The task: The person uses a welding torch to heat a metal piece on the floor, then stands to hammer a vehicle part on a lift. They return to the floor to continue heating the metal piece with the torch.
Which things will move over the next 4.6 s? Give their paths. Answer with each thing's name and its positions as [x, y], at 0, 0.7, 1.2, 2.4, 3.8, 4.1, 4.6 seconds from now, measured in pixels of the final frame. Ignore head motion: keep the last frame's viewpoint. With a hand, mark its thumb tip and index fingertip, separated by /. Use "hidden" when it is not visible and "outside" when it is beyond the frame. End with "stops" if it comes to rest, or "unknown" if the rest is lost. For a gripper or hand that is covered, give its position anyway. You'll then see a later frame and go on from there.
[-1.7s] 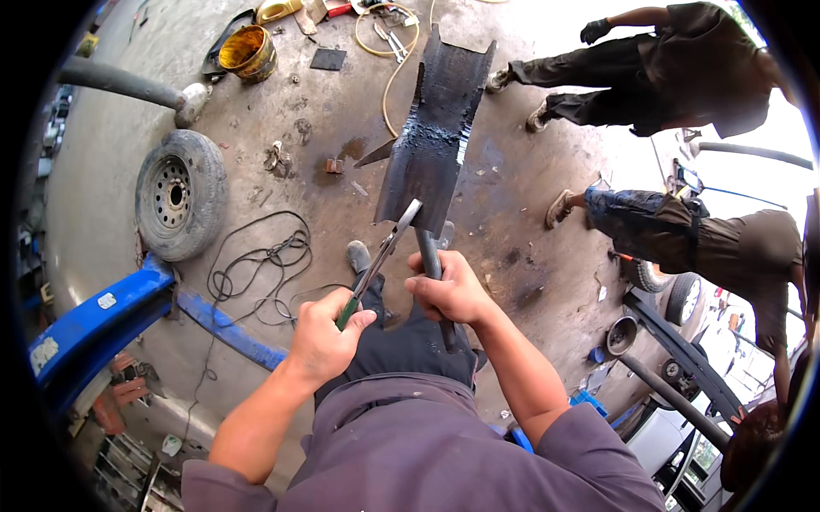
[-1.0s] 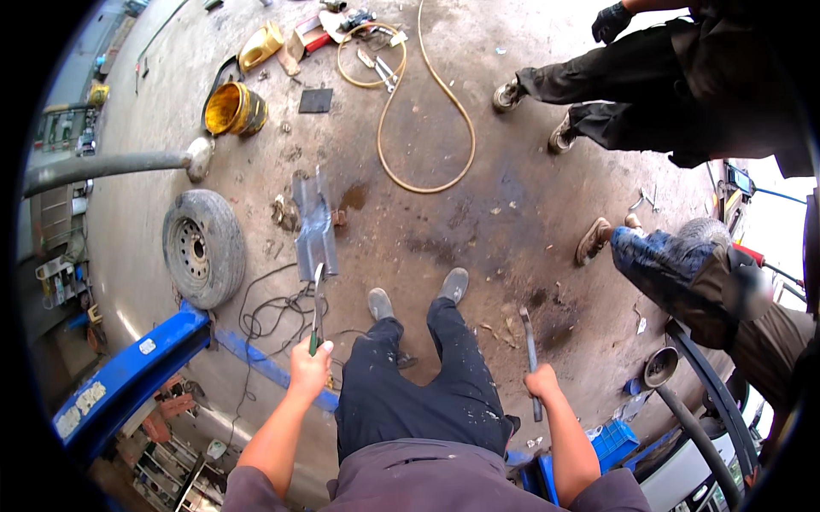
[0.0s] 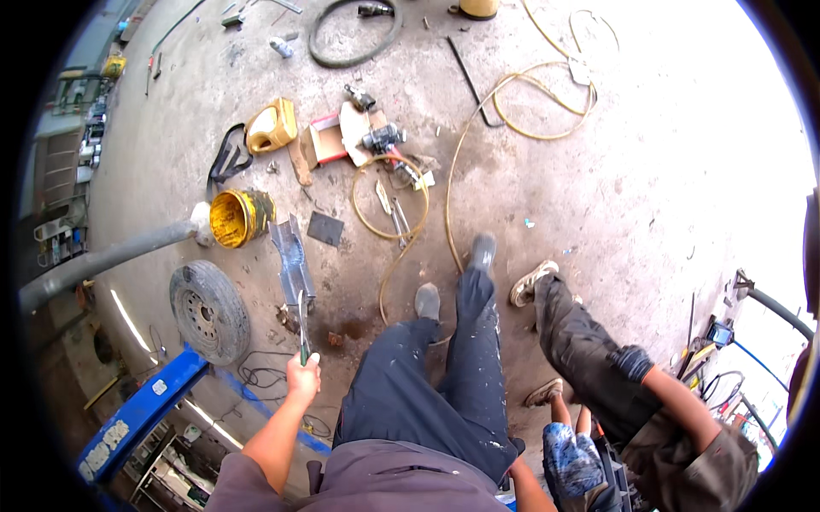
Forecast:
dark steel channel piece: [292, 261] [286, 109] [215, 71] [111, 85] [119, 60] [123, 57] [141, 67]
green-handled pliers: [304, 328] [290, 139] [213, 67] [109, 76] [126, 39] [128, 38] [145, 49]
slim metal-handled hammer: [536, 412] [634, 163] outside outside [121, 27] [113, 45] [127, 69]
left hand: [317, 355]/[313, 362] [302, 158]/[298, 170] [221, 66]/[219, 77] [113, 69]/[112, 70] [128, 29]/[131, 26] [129, 30]/[131, 26] [145, 43]/[145, 40]
right hand: [494, 445]/[490, 443] [641, 190]/[645, 197] outside outside [125, 21]/[124, 20] [116, 38]/[115, 37] [125, 67]/[126, 67]

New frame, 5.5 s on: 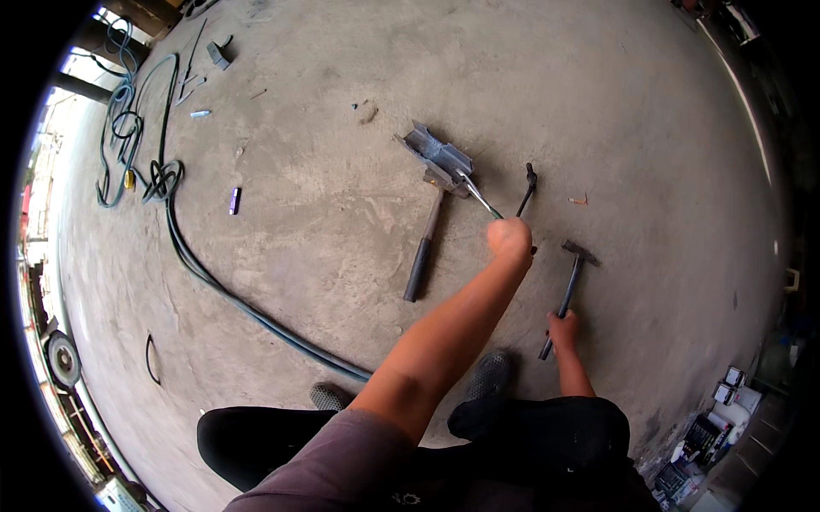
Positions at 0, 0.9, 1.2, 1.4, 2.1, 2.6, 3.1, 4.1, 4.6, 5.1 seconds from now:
dark steel channel piece: [437, 156] [455, 129] [459, 131] [458, 131] [453, 125] [445, 164] stops
green-handled pliers: [482, 198] [478, 166] [380, 126] [384, 121] [394, 133] [395, 187] [429, 189] [310, 273] stops
red-handled gas torch: [524, 205] [524, 205] [524, 205] [524, 205] [524, 205] [524, 205] [524, 205] [509, 288] [635, 338] [626, 304]
blue-green twin gas hose: [250, 311] [250, 311] [250, 311] [250, 311] [250, 311] [250, 311] [250, 311] [288, 332] [241, 310] [261, 331]
left hand: [511, 219]/[512, 227] [465, 206]/[468, 201] [364, 134]/[359, 125] [365, 121]/[367, 100] [371, 137]/[364, 133] [363, 193]/[358, 193] [401, 204]/[398, 207] [290, 334]/[268, 349] [243, 312]/[244, 310] [247, 197]/[237, 193]
right hand: [550, 311]/[555, 316] [550, 316]/[552, 320] [551, 318]/[554, 325] [550, 318]/[554, 324] [553, 320]/[555, 325] [552, 319]/[555, 327] [546, 320]/[551, 326] [485, 320]/[489, 311] [614, 351]/[607, 345] [620, 330]/[603, 311]

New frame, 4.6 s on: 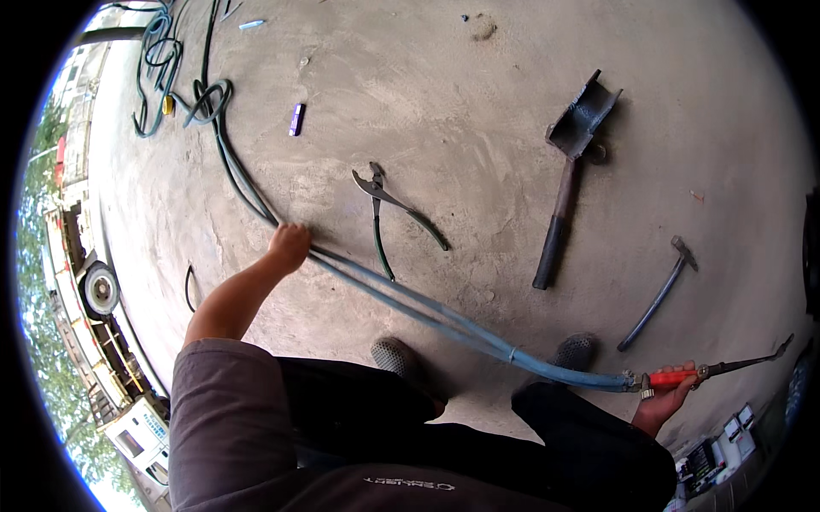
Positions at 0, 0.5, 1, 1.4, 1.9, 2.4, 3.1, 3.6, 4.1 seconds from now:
red-handled gas torch: [711, 370] [720, 336] [667, 309] [616, 263] [574, 259] [583, 274] [581, 278] [577, 276] [580, 270]
small purple lighter: [297, 119] [297, 119] [297, 116] [429, 181] hidden hidden hidden hidden hidden
blue-green twin gas hose: [301, 248] [326, 285] stops
left hand: [301, 245]/[302, 242] [316, 112]/[303, 106] [302, 123]/[291, 124] [417, 192]/[425, 171] [537, 390]/[569, 368] [541, 388]/[569, 376] [548, 388]/[569, 378] [550, 387]/[568, 375] [546, 386]/[571, 372]
right hand: [691, 378]/[686, 366] [708, 362]/[702, 337] [662, 339]/[642, 324] [610, 294]/[600, 305] [569, 298]/[561, 308] [576, 314]/[570, 324] [576, 321]/[570, 327] [576, 316]/[570, 324] [576, 310]/[570, 317]

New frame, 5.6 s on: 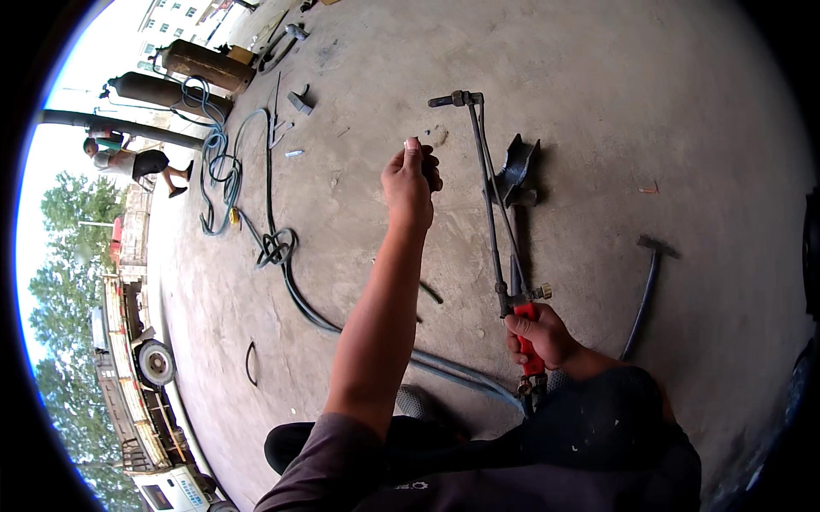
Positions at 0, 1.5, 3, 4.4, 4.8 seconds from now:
red-handled gas torch: [512, 284] [515, 287] [520, 283] [517, 286] [536, 279]
small purple lighter: [419, 150] [412, 123] [517, 403] [434, 126] [464, 186]
left hand: [410, 140]/[426, 147] [425, 112]/[416, 140] [516, 394]/[539, 377] [423, 113]/[446, 119] [454, 159]/[475, 186]
right hand: [509, 318]/[513, 328] [510, 321]/[511, 333] [519, 315]/[519, 330] [516, 319]/[517, 337] [533, 310]/[533, 323]

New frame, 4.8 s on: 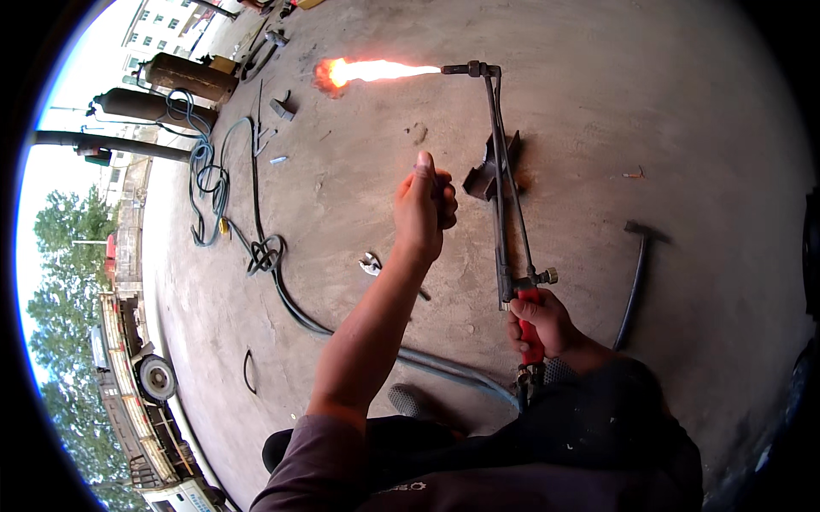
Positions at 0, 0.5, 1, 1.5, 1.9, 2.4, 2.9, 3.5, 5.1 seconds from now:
red-handled gas torch: [516, 271] [529, 262] [532, 263] [530, 261] [532, 262] [532, 262] [535, 263] [534, 263] [553, 263]
small purple lighter: [436, 183] [511, 386] [511, 384] [506, 381] [503, 379] [505, 380] [511, 381] [516, 381] hidden
blue-green twin gas hose: [318, 329] [318, 329] [318, 329] [318, 329] [318, 329] [318, 329] [318, 329] [318, 329] [383, 358]
left hand: [423, 156]/[447, 182] [525, 388]/[543, 351] [526, 383]/[540, 349] [519, 382]/[529, 342] [520, 379]/[526, 337] [521, 380]/[529, 341] [525, 382]/[532, 348] [528, 377]/[535, 354] [405, 369]/[398, 356]
right hand: [514, 303]/[516, 315] [527, 288]/[523, 302] [524, 286]/[528, 299] [521, 289]/[526, 305] [524, 285]/[527, 303] [525, 286]/[527, 301] [527, 285]/[530, 301] [527, 285]/[530, 299] [541, 284]/[541, 297]

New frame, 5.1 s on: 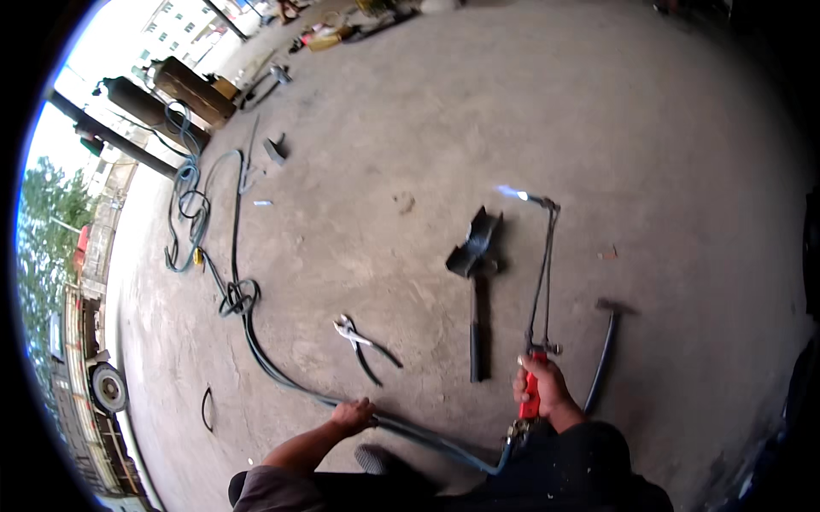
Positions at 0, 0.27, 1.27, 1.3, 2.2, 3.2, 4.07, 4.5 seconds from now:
red-handled gas torch: [537, 339] [571, 313] [571, 320] [567, 320] [518, 374] [505, 340] [498, 339] [497, 337]
blue-green twin gas hose: [356, 412] [355, 408] [304, 412] [300, 415] [275, 360] stops
left hand: [376, 424]/[370, 411] [375, 411]/[375, 403] [389, 466]/[402, 460] [386, 466]/[398, 460] [464, 366]/[465, 360] [511, 385]/[514, 367] [513, 373]/[508, 365] [513, 373]/[509, 364]
right hand: [524, 358]/[522, 370] [561, 334]/[556, 342] [555, 338]/[555, 345] [549, 341]/[549, 348] [493, 395]/[493, 405] [476, 391]/[480, 396] [482, 377]/[481, 384] [482, 375]/[479, 382]

